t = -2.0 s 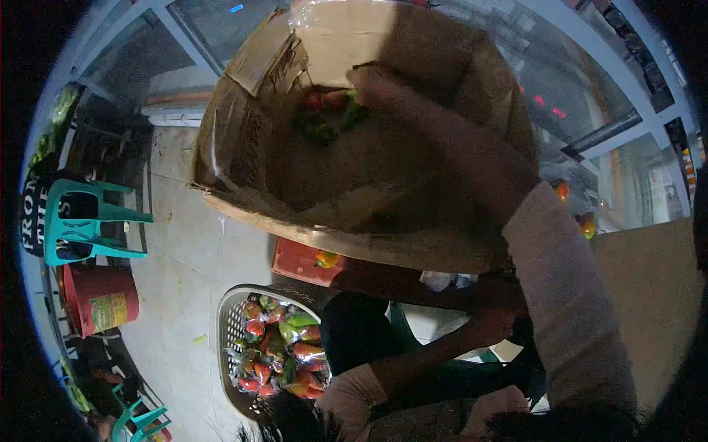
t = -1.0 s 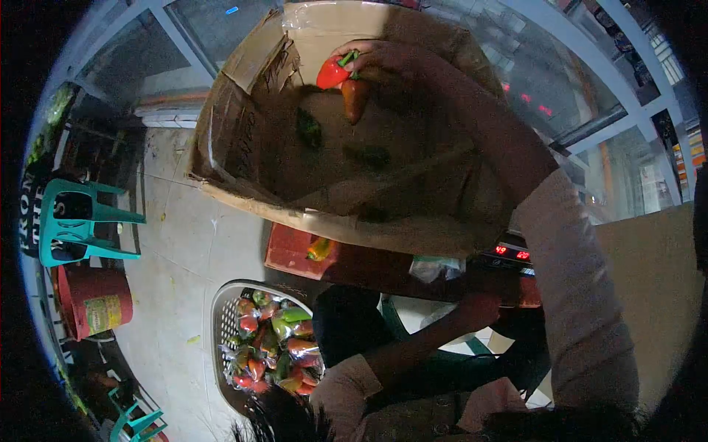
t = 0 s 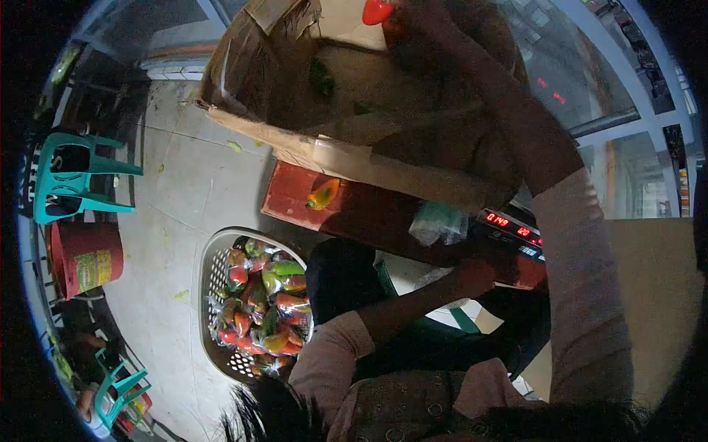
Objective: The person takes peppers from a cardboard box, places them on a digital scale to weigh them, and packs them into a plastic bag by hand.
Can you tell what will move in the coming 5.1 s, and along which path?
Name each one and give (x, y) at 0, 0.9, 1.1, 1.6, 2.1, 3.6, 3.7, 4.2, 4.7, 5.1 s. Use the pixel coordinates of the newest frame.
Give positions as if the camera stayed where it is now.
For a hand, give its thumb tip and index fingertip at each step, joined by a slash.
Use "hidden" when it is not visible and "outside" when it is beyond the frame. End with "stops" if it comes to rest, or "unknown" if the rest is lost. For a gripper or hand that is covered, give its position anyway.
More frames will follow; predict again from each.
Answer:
red and yellow-orange pepper bunch: (379, 12) (383, 18) (387, 11) (401, 23) (599, 89) (536, 297) (521, 291) (369, 314) (367, 338) (419, 345)
orange-red pepper: (396, 38) (403, 39) (398, 33) (395, 90) (395, 90) hidden hidden hidden hidden hidden
small orange pepper: (323, 196) (323, 196) (323, 196) (323, 196) (323, 196) (323, 196) (323, 196) (323, 196) (320, 205) (409, 245)
clear plastic bag: (434, 277) (435, 278) (432, 278) (434, 278) hidden (510, 337) (496, 335) (393, 354) (381, 375) (424, 383)
left hand: (492, 284)/(482, 282) (493, 284)/(488, 282) (489, 286)/(485, 283) (493, 285)/(487, 280) (492, 288)/(487, 284) (535, 306)/(521, 282) (519, 301)/(506, 273) (375, 334)/(371, 290) (364, 360)/(370, 318) (419, 364)/(421, 325)
right hand: (389, 20)/(382, 5) (396, 24)/(390, 9) (399, 32)/(394, 13) (403, 26)/(386, 14) (607, 12)/(596, 13) (565, 301)/(559, 286) (547, 299)/(546, 285) (402, 338)/(403, 307) (321, 218)/(314, 201) (436, 282)/(431, 253)

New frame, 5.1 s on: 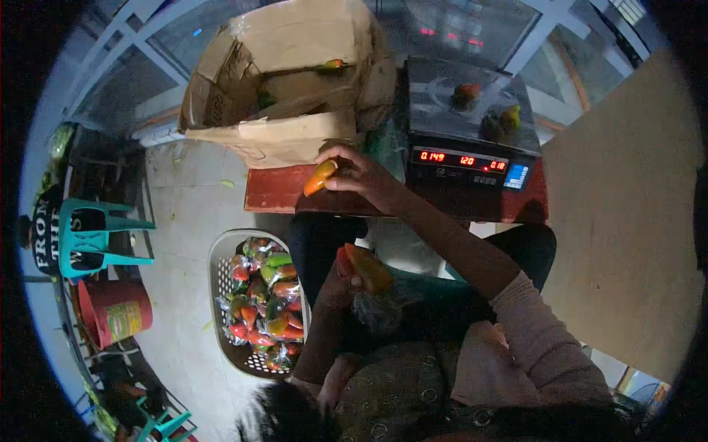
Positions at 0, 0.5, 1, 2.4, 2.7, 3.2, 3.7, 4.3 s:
red and yellow-orange pepper bunch: (362, 266) (389, 267) (396, 266) (288, 56) (269, 64) hidden hidden hidden
small orange pepper: (321, 177) (439, 121) (467, 128) stops
clear plastic bag: (381, 308) (397, 313) (405, 312) (272, 131) (265, 138) (451, 238) (421, 210) (413, 196)
left hand: (359, 279)/(366, 252) (389, 281)/(392, 256) (399, 280)/(402, 258) (299, 59)/(286, 56) (281, 72)/(269, 71) (466, 214)/(464, 188) (409, 212)/(402, 199) (399, 199)/(395, 184)
right hand: (330, 186)/(323, 168) (449, 135)/(454, 109) (472, 120)/(478, 94) (511, 114)/(512, 105) (520, 126)/(518, 112) (438, 216)/(433, 188) (501, 134)/(508, 120) (500, 137)/(509, 127)

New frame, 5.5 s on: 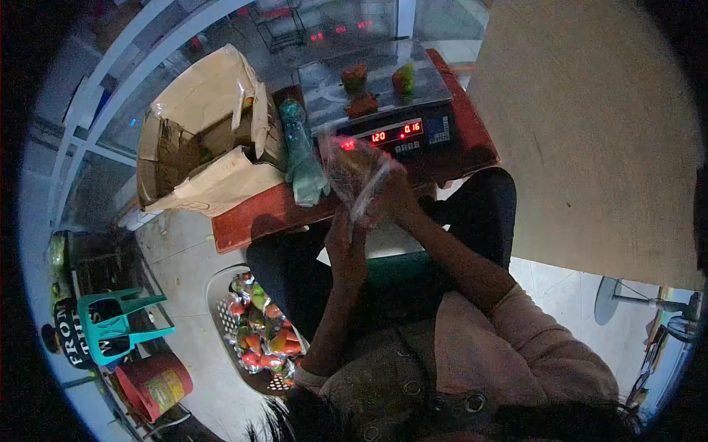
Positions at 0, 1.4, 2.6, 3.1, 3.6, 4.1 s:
small orange pepper: (362, 106) (348, 217) hidden hidden hidden hidden
clear plastic bag: (356, 180) (328, 208) (304, 250) (310, 240) (332, 215) (331, 224)
left hand: (364, 218)/(358, 211) (331, 221)/(329, 213) (314, 234)/(319, 229) (331, 225)/(324, 212) (352, 221)/(344, 211) (311, 221)/(309, 215)
right hand: (369, 188)/(369, 170) (339, 222)/(337, 207) (335, 236)/(333, 228) (336, 235)/(336, 225) (352, 219)/(348, 213) (376, 127)/(374, 114)

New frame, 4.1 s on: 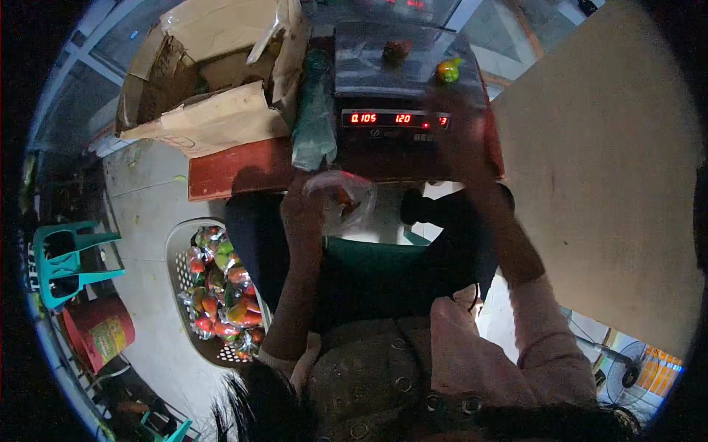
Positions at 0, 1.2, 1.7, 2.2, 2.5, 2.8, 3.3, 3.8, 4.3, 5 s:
yellow-green pepper: (448, 72) (257, 218) hidden hidden hidden hidden hidden hidden hidden hidden
red-green pepper: (396, 52) (396, 52) (396, 52) (396, 52) (395, 42) (342, 147) (301, 161) (282, 160) hidden hidden
clear plastic bag: (341, 199) (256, 230) (264, 234) (272, 199) (280, 191) (306, 177) (291, 177) (284, 174) (293, 135) (287, 95)
left hand: (319, 190)/(317, 183) (284, 257)/(272, 246) (285, 241)/(280, 231) (225, 174)/(239, 169) (237, 165)/(252, 162) (265, 149)/(281, 146) (248, 137)/(261, 139) (241, 134)/(254, 134) (206, 141)/(187, 23) (305, 38)/(300, 57)
right hand: (428, 112)/(429, 97) (283, 234)/(276, 211) (278, 236)/(269, 216) (388, 45)/(384, 28) (394, 44)/(394, 32) (350, 181)/(343, 127) (308, 177)/(303, 148) (297, 188)/(273, 163) (288, 62)/(261, 33) outside

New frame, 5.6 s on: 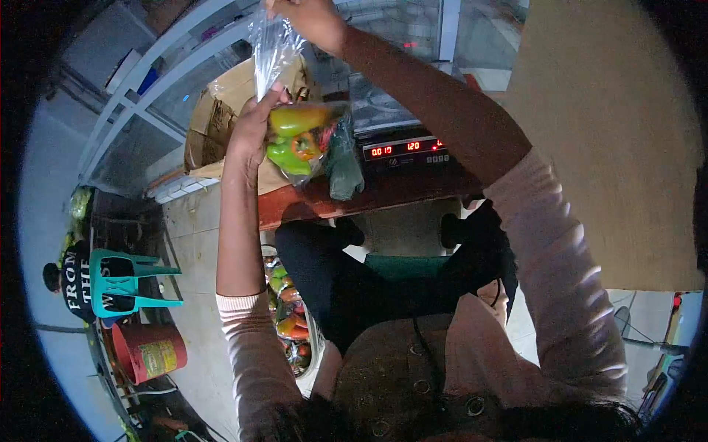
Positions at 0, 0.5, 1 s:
clear plastic bag: (293, 119) (312, 161) (334, 183)
left hand: (277, 87)/(286, 101) (319, 163)/(331, 171) (317, 161)/(321, 162)
right hand: (273, 4)/(290, 9) (296, 100)/(291, 87) (348, 151)/(347, 141)

